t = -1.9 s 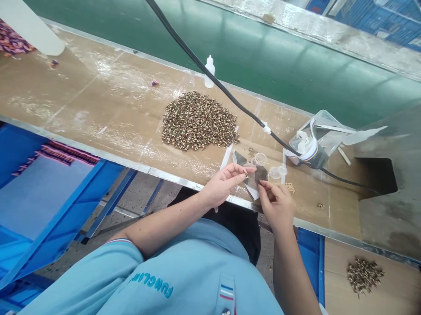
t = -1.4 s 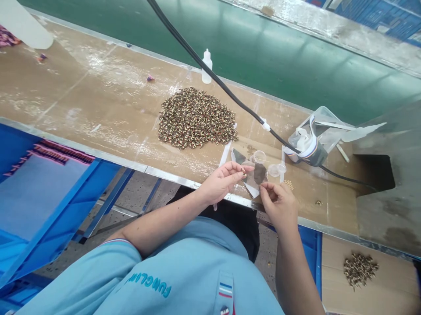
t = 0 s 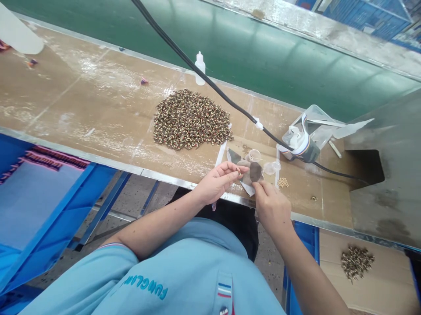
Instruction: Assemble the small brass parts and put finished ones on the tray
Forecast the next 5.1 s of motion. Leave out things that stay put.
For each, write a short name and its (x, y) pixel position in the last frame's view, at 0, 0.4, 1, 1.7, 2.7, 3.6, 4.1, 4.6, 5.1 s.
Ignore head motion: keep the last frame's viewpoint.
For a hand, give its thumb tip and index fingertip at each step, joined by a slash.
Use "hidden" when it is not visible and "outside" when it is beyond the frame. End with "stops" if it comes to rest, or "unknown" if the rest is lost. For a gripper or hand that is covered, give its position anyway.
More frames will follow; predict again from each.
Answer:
small brass ring-shaped part: (239, 172) (239, 172) (239, 172) (240, 172) (241, 172) (241, 173) (241, 174) (242, 179) (246, 183)
left hand: (241, 174)/(238, 173) (241, 173)/(237, 173) (242, 173)/(237, 173) (242, 173)/(239, 173) (243, 174)/(238, 173) (244, 175)/(238, 174) (244, 175)/(239, 175) (246, 179)/(240, 178) (247, 183)/(242, 183)
right hand: (259, 189)/(252, 186) (257, 185)/(257, 188) (260, 189)/(252, 187) (249, 199)/(254, 196) (265, 198)/(263, 200) (251, 189)/(250, 192) (250, 190)/(249, 193) (259, 185)/(257, 188) (260, 182)/(257, 185)

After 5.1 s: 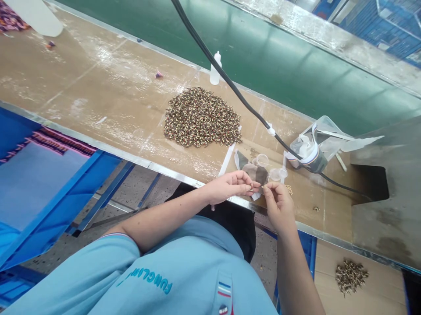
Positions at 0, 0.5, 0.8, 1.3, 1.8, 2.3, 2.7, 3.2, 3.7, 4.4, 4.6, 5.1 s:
right hand: (265, 188)/(263, 190) (263, 187)/(261, 189) (263, 187)/(260, 189) (274, 186)/(271, 188) (288, 175)/(286, 178) (287, 174)/(286, 178) (288, 175)/(287, 179) (286, 179)/(285, 182) (258, 186)/(257, 190) (256, 187)/(254, 191) stops

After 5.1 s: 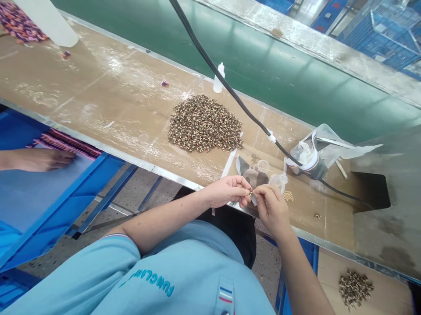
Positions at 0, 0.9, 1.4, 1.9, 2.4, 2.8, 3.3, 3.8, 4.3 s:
small brass ring-shaped part: (251, 192) (252, 192) (251, 192) (254, 193) (256, 199) (257, 200) (256, 198) (257, 193) (264, 199)
left hand: (254, 192)/(248, 190) (255, 191)/(248, 189) (254, 192)/(248, 189) (256, 193)/(248, 191) (248, 202)/(252, 203) (247, 203)/(251, 205) (256, 200)/(250, 196) (258, 196)/(250, 193) (257, 202)/(250, 195)
right hand: (256, 194)/(253, 196) (257, 192)/(255, 196) (256, 192)/(252, 196) (261, 196)/(258, 196) (259, 200)/(256, 199) (259, 204)/(257, 203) (256, 202)/(255, 197) stops

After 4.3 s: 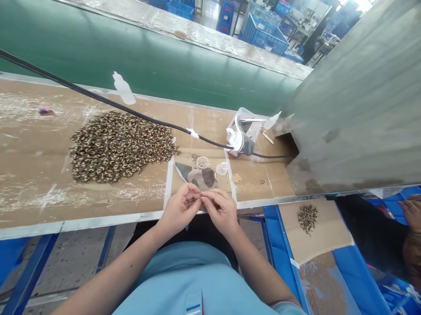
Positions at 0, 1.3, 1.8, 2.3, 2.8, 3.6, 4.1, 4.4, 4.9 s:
small brass ring-shaped part: (201, 196) hidden (256, 183) stops
left hand: (204, 200)/(198, 196) (205, 199)/(204, 198) (206, 197)/(209, 195) (204, 193)/(205, 194) (201, 193)/(204, 197) (199, 192)/(202, 198) (200, 194)/(204, 199) stops
right hand: (204, 199)/(198, 195) (242, 180)/(240, 182) (213, 191)/(212, 192) (206, 194)/(203, 193) (206, 194)/(204, 193) stops

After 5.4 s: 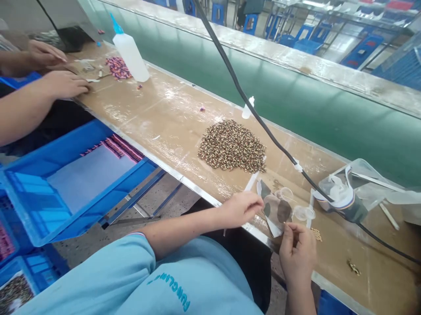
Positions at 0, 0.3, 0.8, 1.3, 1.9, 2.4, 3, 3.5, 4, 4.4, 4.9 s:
small brass ring-shaped part: hidden hidden (245, 173) (253, 189) (253, 190) (254, 191) (277, 214) (278, 219) stops
left hand: (260, 207)/(262, 209) (246, 170)/(247, 175) (237, 175)/(245, 176) (250, 192)/(255, 195) (252, 193)/(254, 191) (253, 194)/(255, 194) (283, 217)/(276, 212) (282, 220)/(272, 213) (282, 221)/(272, 214) stops
right hand: (287, 227)/(284, 227) (288, 226)/(286, 226) (325, 226)/(321, 228) (319, 219)/(314, 221) (321, 218)/(315, 223) (325, 219)/(317, 221) (318, 219)/(315, 222) (283, 220)/(282, 224) (283, 221)/(281, 224) stops

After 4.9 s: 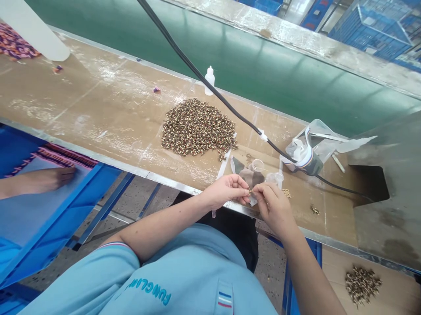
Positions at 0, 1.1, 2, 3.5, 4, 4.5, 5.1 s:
small brass ring-shaped part: (251, 192) (249, 189) (249, 195) (294, 201) (317, 209) stops
left hand: (255, 193)/(246, 188) (254, 190)/(245, 188) (254, 195)/(247, 193) (262, 203)/(251, 196) (263, 204)/(250, 197) (259, 204)/(250, 198) (256, 205)/(249, 203)
right hand: (256, 192)/(252, 195) (253, 201)/(249, 188) (254, 199)/(251, 195) (294, 203)/(289, 199) (315, 209)/(318, 203) (314, 212)/(310, 211) (311, 209)/(313, 214)

